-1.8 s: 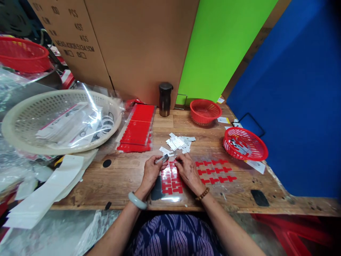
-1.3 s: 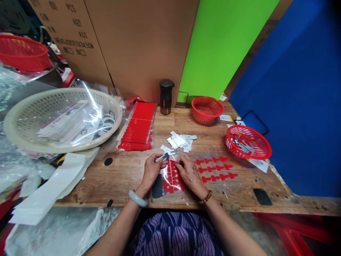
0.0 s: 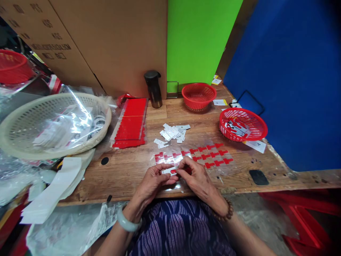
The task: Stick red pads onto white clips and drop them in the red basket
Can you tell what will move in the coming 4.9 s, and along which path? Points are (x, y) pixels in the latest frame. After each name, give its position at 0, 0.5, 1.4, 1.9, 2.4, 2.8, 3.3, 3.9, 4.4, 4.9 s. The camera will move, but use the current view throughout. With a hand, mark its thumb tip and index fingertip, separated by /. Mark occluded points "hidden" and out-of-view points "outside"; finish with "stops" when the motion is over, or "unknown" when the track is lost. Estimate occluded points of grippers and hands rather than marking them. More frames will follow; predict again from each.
right hand: (179, 170)/(180, 172) (179, 170)/(179, 172) (178, 171)/(178, 173) (180, 170)/(179, 171) (180, 168)/(179, 170) (180, 168)/(179, 170) (179, 168)/(178, 169) (185, 162)/(182, 163) (175, 166)/(175, 172) (173, 171)/(174, 173)

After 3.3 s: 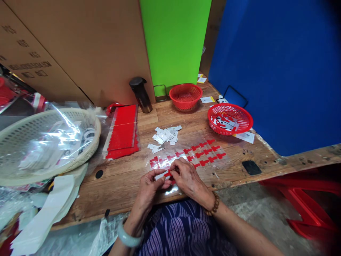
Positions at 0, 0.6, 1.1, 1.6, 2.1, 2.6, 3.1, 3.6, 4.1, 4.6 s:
white clip: (162, 176) (163, 175) (163, 176) (162, 177) (169, 176) hidden hidden hidden hidden hidden
white clip: hidden hidden hidden hidden hidden hidden (162, 146) (158, 164) (163, 174) (156, 172)
left hand: (169, 176)/(165, 171) (166, 178)/(164, 171) (169, 178)/(166, 172) (170, 179)/(167, 172) (171, 175)/(170, 170) (165, 171)/(163, 168) (165, 171)/(163, 169) (157, 166)/(153, 163) (165, 173)/(163, 171) (159, 172)/(156, 169)
right hand: (174, 171)/(172, 172) (178, 164)/(176, 164) (169, 169)/(170, 175) (167, 175)/(169, 176) (174, 172)/(178, 177) (190, 134)/(191, 133) (164, 149)/(161, 148) (162, 161)/(165, 160) (169, 176)/(168, 171) (177, 169)/(175, 160)

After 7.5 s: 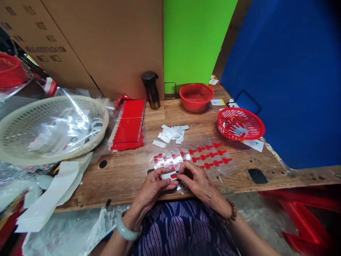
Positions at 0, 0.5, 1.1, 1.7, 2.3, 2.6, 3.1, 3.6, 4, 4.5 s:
white clip: (169, 175) (170, 175) (170, 174) (170, 173) (169, 174) (169, 175) (168, 175) (170, 176) (169, 176) (205, 137)
red adhesive pad: (174, 176) (175, 175) (174, 175) (175, 173) (175, 175) (175, 175) (174, 175) (175, 176) (173, 176) (208, 144)
left hand: (174, 180)/(171, 171) (176, 179)/(173, 170) (178, 177)/(173, 171) (177, 174)/(172, 169) (176, 176)/(171, 170) (176, 176)/(171, 170) (175, 176)/(170, 171) (175, 177)/(171, 171) (175, 177)/(171, 172) (171, 169)/(168, 164)
right hand: (179, 175)/(181, 176) (181, 175)/(182, 176) (180, 174)/(182, 176) (181, 175)/(181, 178) (182, 172)/(180, 175) (181, 172)/(181, 175) (181, 173)/(179, 169) (176, 171)/(176, 175) (174, 175)/(177, 176) (210, 144)/(212, 144)

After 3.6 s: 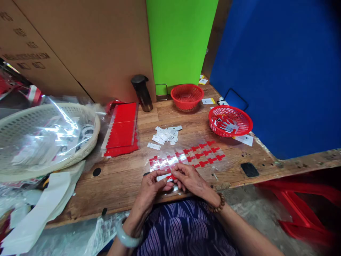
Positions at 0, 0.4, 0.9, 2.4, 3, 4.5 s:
white clip: (165, 178) (164, 178) (197, 136) hidden hidden hidden
white clip: hidden hidden hidden (158, 149) (165, 172) (159, 161)
red adhesive pad: (170, 177) (169, 177) (200, 143) hidden hidden hidden
left hand: (170, 178)/(167, 173) (171, 178)/(167, 173) (166, 170)/(163, 166) (160, 165)/(159, 163) (168, 171)/(169, 174) (161, 161)/(159, 162)
right hand: (171, 172)/(172, 177) (169, 176)/(172, 177) (202, 142)/(204, 142) (164, 149)/(159, 146) (165, 163)/(162, 159) (175, 167)/(172, 167)

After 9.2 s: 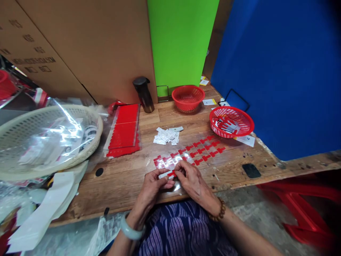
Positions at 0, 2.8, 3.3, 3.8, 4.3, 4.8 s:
white clip: (166, 174) (182, 198) (199, 222) (196, 217) (229, 134) hidden
red adhesive pad: (172, 174) hidden hidden (205, 222) (236, 134) hidden
right hand: (178, 172)/(177, 174) (189, 199)/(191, 195) (215, 232)/(203, 217) (207, 222)/(205, 216) (237, 138)/(234, 139) (176, 137)/(175, 135)

